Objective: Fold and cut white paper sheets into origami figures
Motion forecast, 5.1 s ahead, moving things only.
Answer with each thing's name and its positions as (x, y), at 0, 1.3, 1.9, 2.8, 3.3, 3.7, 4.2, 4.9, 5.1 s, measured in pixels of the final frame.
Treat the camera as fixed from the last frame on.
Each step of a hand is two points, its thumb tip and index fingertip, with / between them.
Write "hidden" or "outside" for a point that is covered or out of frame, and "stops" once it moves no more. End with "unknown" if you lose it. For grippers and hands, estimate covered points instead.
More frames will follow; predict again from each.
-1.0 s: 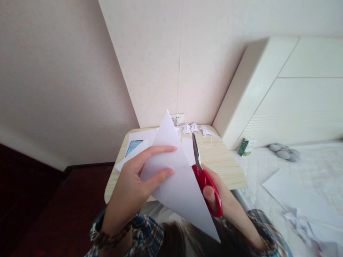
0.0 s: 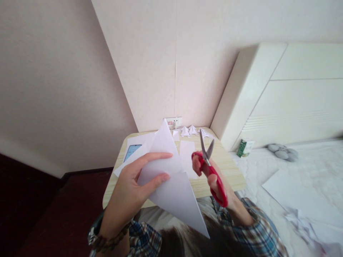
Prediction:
red-handled scissors: (209, 168) (202, 182) (201, 180) (201, 179) (200, 179) (201, 180) (202, 178) (204, 175) (204, 174)
creased white paper sheet: (169, 175) (179, 182) (180, 182) (180, 182) (180, 181) (181, 181) (182, 190) (186, 191) (186, 190)
left hand: (169, 169)/(170, 158) (177, 177)/(183, 163) (178, 176)/(180, 155) (178, 174)/(181, 154) (177, 174)/(180, 153) (177, 175)/(181, 154) (177, 182)/(184, 157) (182, 189)/(189, 161) (183, 188)/(191, 161)
right hand: (213, 174)/(196, 174) (192, 177)/(187, 189) (194, 176)/(191, 194) (197, 178)/(189, 195) (192, 179)/(191, 193) (195, 181)/(194, 192) (201, 179)/(196, 188) (203, 175)/(192, 185) (202, 173)/(191, 183)

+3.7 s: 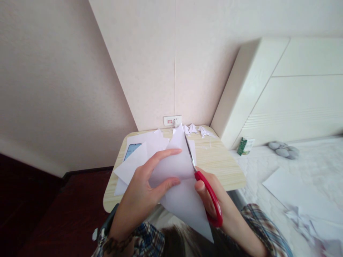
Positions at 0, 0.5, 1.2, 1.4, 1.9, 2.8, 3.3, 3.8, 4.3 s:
red-handled scissors: (201, 178) (203, 177) (204, 174) (204, 172) (204, 171) (200, 154) (193, 163) (190, 168) (190, 168)
creased white paper sheet: (181, 180) (182, 189) (186, 190) (186, 189) (186, 190) (180, 185) (161, 172) (159, 165) (167, 161)
left hand: (177, 174)/(180, 152) (177, 181)/(183, 156) (182, 188)/(189, 160) (183, 187)/(191, 160) (182, 186)/(189, 159) (177, 179)/(181, 154) (157, 165)/(146, 139) (154, 167)/(138, 140) (165, 164)/(151, 145)
right hand: (195, 180)/(194, 191) (201, 178)/(196, 186) (203, 174)/(192, 184) (202, 172)/(191, 182) (202, 172)/(195, 184) (190, 155)/(190, 162) (191, 166)/(193, 160) (187, 162)/(185, 158) (182, 170)/(175, 176)

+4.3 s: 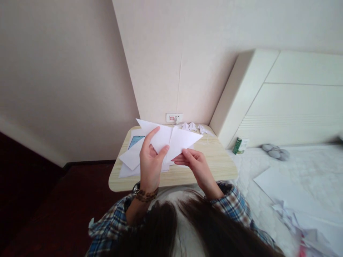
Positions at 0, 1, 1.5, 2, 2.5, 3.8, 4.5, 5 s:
creased white paper sheet: (170, 141) (176, 139) (178, 136) (180, 133) (183, 129) (175, 133) (177, 136) (181, 136)
white paper offcut: (131, 156) (131, 156) (154, 149) (160, 144) stops
left hand: (169, 144)/(158, 128) (176, 151)/(173, 145) (167, 173)/(164, 165) (149, 143)/(145, 138) (170, 144)/(170, 142) (174, 151)/(177, 154) (176, 153)/(179, 156) (177, 155)/(179, 158)
right hand: (182, 148)/(176, 155) (178, 150)/(178, 144) unknown

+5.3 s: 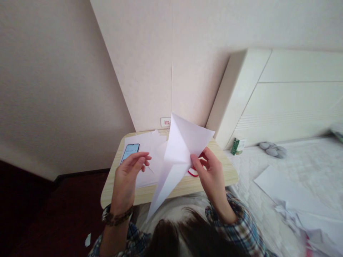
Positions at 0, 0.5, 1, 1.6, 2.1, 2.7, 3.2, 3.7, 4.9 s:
creased white paper sheet: (180, 150) (175, 152) (167, 152) (167, 163) (169, 164) (175, 154) (172, 157) (180, 159) (170, 164)
left hand: (147, 155)/(149, 154) (157, 161)/(164, 154) (164, 168)/(163, 156) (167, 171)/(156, 148) (149, 161)/(151, 149) (158, 166)/(156, 171) (162, 164)/(156, 171) (171, 170)/(165, 161) (161, 149)/(160, 149)
right hand: (191, 156)/(191, 156) (189, 157)/(189, 156) (184, 159)/(187, 153) (182, 164)/(186, 155) (193, 157)/(187, 155) (193, 157)/(198, 162) (189, 162)/(195, 162) (196, 157)/(202, 158) (186, 164)/(184, 164)

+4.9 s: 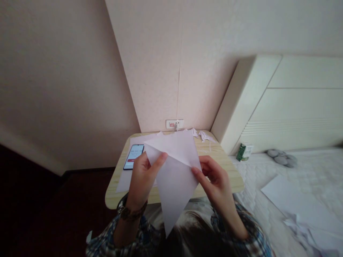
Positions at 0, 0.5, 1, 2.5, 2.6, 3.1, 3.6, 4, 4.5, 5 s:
creased white paper sheet: (176, 166) (184, 164) (185, 168) (177, 160) (178, 164) (175, 176) (183, 151) (186, 148) (189, 148) (193, 149)
left hand: (167, 150)/(166, 151) (180, 162)/(178, 138) (181, 165)/(183, 169) (153, 147)/(168, 149) (163, 153)/(171, 153) (165, 153)/(169, 159) (165, 153)/(167, 162) (169, 155)/(171, 164) (179, 161)/(179, 164) (192, 171)/(189, 178)
right hand: (191, 166)/(190, 166) (184, 167)/(186, 162) (189, 170)/(187, 166) (189, 173)/(182, 179) (191, 179)/(183, 185) (197, 180)/(186, 190) (188, 164)/(199, 149) (192, 162)/(188, 159) (203, 157)/(194, 160) (214, 154)/(202, 158)

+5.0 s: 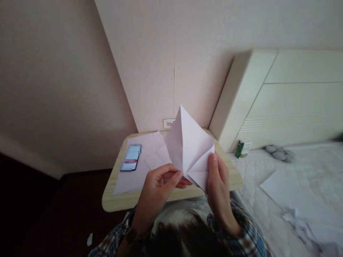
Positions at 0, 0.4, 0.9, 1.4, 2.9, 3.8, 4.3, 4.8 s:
creased white paper sheet: (189, 148) (191, 146) (193, 146) (193, 146) (181, 134) (180, 132) (173, 126) (172, 130)
left hand: (188, 172)/(185, 178) (193, 179)/(189, 180) (192, 176)/(186, 180) (191, 177)/(189, 178) (172, 157)/(171, 159) (172, 159)/(169, 161) (164, 154)/(162, 158) (164, 154)/(161, 159)
right hand: (211, 152)/(199, 157) (214, 153)/(204, 160) (214, 154)/(206, 161) (212, 157)/(206, 156) (184, 173)/(187, 171) (179, 176)/(184, 171) (181, 174)/(187, 178) (181, 173)/(188, 181)

